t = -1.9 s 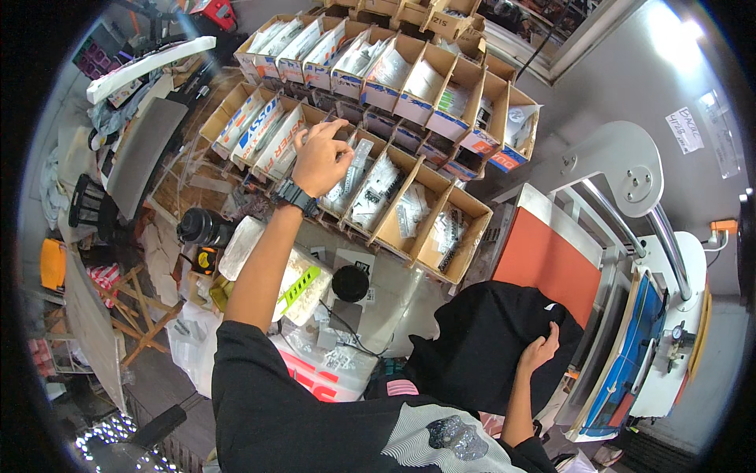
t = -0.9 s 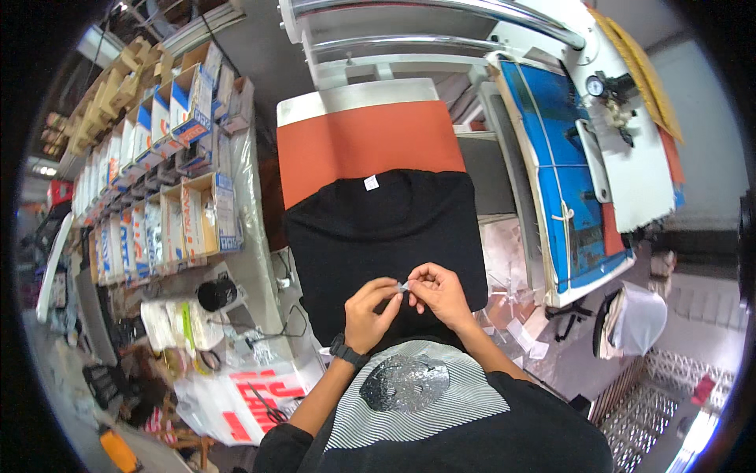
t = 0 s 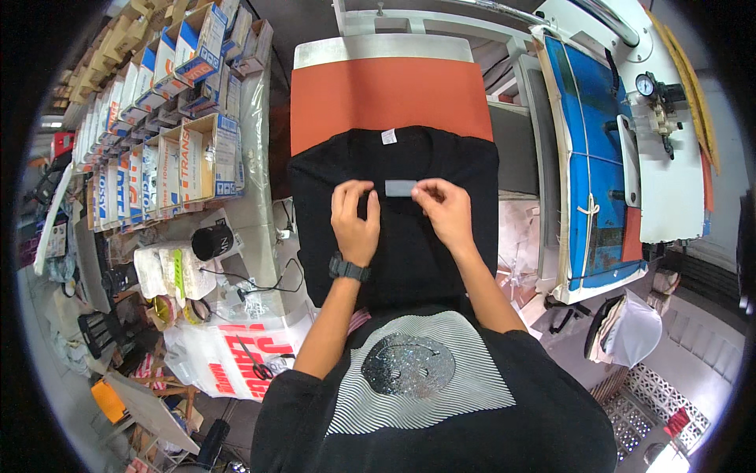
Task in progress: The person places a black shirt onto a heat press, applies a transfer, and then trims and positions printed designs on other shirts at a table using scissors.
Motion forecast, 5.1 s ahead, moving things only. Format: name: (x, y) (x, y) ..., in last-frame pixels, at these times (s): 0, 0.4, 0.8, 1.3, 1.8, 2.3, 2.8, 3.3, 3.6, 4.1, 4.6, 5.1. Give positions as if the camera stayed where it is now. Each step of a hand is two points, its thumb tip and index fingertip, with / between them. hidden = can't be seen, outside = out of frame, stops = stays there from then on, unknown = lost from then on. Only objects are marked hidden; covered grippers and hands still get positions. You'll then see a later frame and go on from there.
small grey neck label transfer: (400, 188) (390, 155) stops
blue and white heat press head: (614, 166) (614, 166) (614, 166) (614, 166) (614, 166) (614, 166) (614, 166) (614, 166) (614, 166) (605, 157) (601, 135) (547, 134)
left hand: (373, 195)/(369, 188) (384, 183)/(372, 164) (387, 187)/(374, 163) (386, 187)/(375, 163) (387, 187)/(374, 163) (386, 186)/(373, 162) (387, 185)/(374, 160) (388, 184)/(375, 159) (381, 180)/(366, 154) (332, 323)/(332, 321) (352, 299)/(347, 294) (343, 316)/(340, 314)
right hand: (416, 191)/(416, 192) (410, 155)/(418, 151) (406, 181)/(411, 161) (406, 181)/(409, 159) (406, 181)/(409, 160) (406, 180)/(410, 159) (407, 179)/(410, 159) (420, 182)/(428, 159) (614, 263)/(622, 252) (635, 243)/(643, 235) (637, 231)/(637, 236) (585, 264)/(600, 256)

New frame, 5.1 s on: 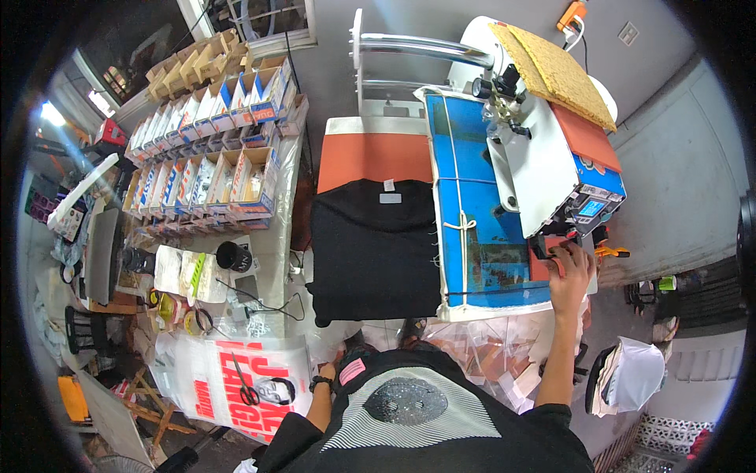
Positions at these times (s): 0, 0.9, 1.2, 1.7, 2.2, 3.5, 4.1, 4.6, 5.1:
blue and white heat press head: (514, 189) (416, 198) (411, 148) (411, 148) hidden hidden hidden hidden hidden
left hand: (336, 367)/(333, 366) (339, 350)/(337, 348) (380, 315)/(379, 312) (451, 362)/(449, 356) (504, 425)/(503, 428) unknown
right hand: (547, 261)/(557, 250) (429, 275)/(517, 210) (323, 235)/(333, 199) (495, 423)/(499, 419) outside outside outside outside outside

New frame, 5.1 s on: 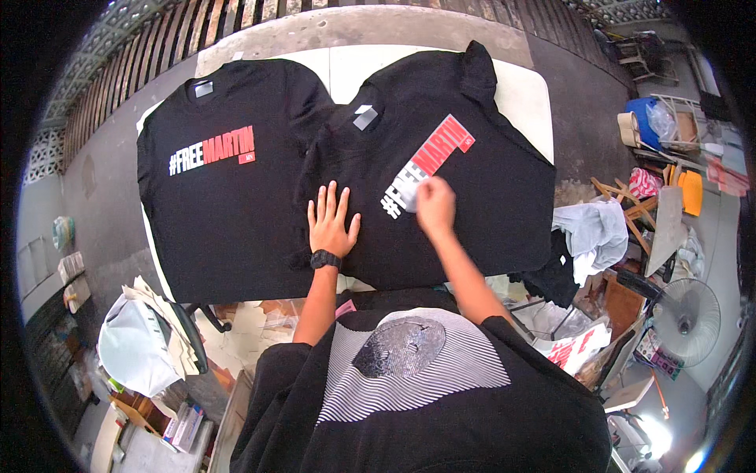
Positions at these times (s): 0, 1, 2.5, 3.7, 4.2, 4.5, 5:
black T-shirt with JOKE LANG print: (431, 175) (446, 178) (421, 167) stops
large clear transfer film sheet: (401, 186) (401, 186) (401, 186) (434, 159) stops
left hand: (356, 215)/(345, 188) (333, 177)/(323, 178) (364, 247)/(355, 227) unknown
right hand: (416, 185)/(419, 188) (473, 127)/(470, 106) (371, 235)/(378, 214) (420, 187)/(421, 186) (430, 235)/(433, 217) (469, 244)/(465, 232) (471, 240)/(460, 230)

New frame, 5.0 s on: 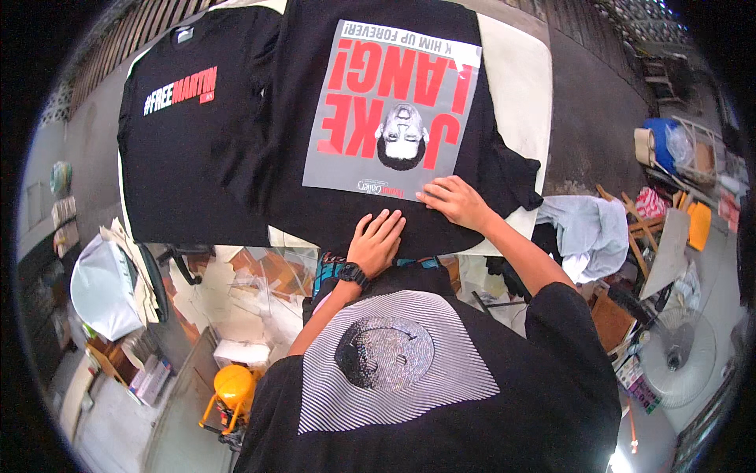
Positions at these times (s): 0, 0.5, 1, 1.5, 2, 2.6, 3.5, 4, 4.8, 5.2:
large clear transfer film sheet: (393, 111) (387, 110) (389, 121) (392, 111) (392, 111) (394, 115) (397, 114) (395, 154) (380, 236) (378, 258)
left hand: (395, 240)/(403, 221) (394, 240)/(401, 222) (394, 240)/(402, 224) (362, 144)/(350, 117) (323, 23)/(342, 8) (328, 28)/(344, 11) (323, 25)/(341, 10) (322, 24)/(339, 9) stops
right hand: (433, 208)/(420, 194) (408, 174)/(400, 176) (405, 193)/(407, 182) (440, 107)/(434, 98) (357, 29)/(351, 21) (392, 85)/(392, 78) (424, 60)/(419, 54) (426, 200)/(427, 195) (395, 320)/(397, 317) (395, 345)/(396, 342)

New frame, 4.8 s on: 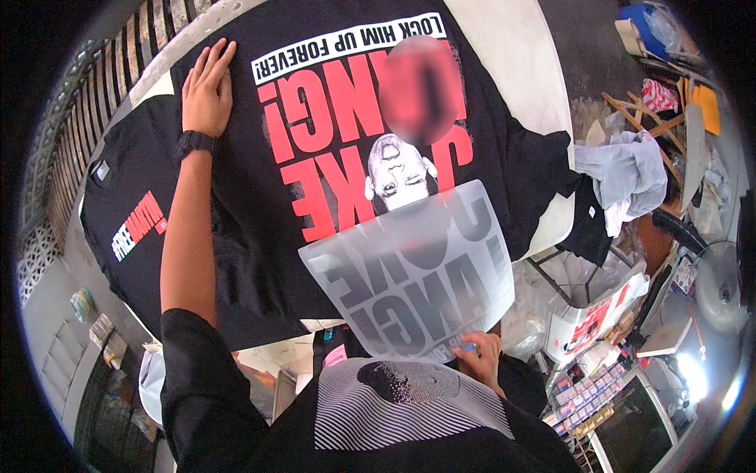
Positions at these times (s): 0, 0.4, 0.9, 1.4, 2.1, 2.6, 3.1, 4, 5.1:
blue and white heat press head: hidden hidden hidden hidden hidden hidden hidden (557, 460) (523, 462)
large clear transfer film sheet: (413, 272) (419, 292) (420, 291) (448, 292) (462, 284) (364, 191) (371, 154) (380, 124) hidden
left hand: (225, 68)/(236, 40) (226, 65)/(236, 39) (318, 215)/(326, 202) (371, 296)/(357, 275) (381, 272)/(375, 246) (253, 237)/(263, 221) (386, 233)/(386, 199) (410, 188)/(400, 155) (429, 264)/(426, 258)
right hand: (456, 354)/(458, 352) (463, 372)/(463, 371) (469, 372)/(470, 372) (506, 338)/(508, 339) (516, 332)/(519, 332) (466, 97)/(476, 69) (416, 221)/(417, 191) (477, 183)/(490, 160) (535, 448)/(526, 447)

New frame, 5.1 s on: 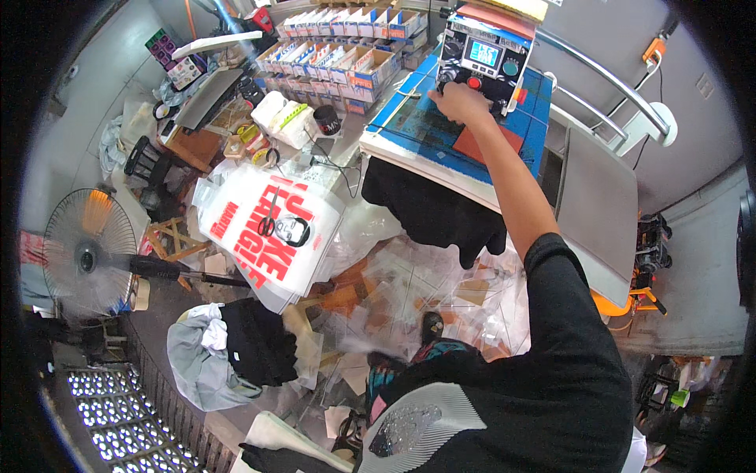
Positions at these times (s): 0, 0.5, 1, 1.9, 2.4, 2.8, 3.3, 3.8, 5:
plain black T-shirt: (431, 213) (431, 213) (431, 213) (454, 209) (453, 210) (447, 200) (441, 183) (433, 160) (457, 147)
small grey neck label transfer: hidden hidden (464, 114) hidden hidden hidden (459, 107) hidden (483, 62)
blue and white heat press head: (467, 101) (498, 113) (565, 144) (607, 161) stops
small red rubber pad: hidden hidden hidden hidden (338, 110) (352, 91) (352, 91) hidden hidden
left hand: (362, 415)/(362, 414) (340, 319)/(342, 318) (378, 149)/(383, 148) (468, 143)/(464, 134) (343, 133)/(336, 123) (428, 126)/(430, 116) (408, 104)/(404, 99) (336, 71)/(342, 58) (416, 42)/(403, 44)
right hand: (432, 95)/(449, 100) (488, 120)/(507, 134) (576, 183)/(584, 182) (511, 164)/(512, 156) (515, 160)/(516, 153) (513, 148)/(515, 151) (516, 143)/(519, 142) (572, 152)/(570, 136) (552, 101)/(561, 111)

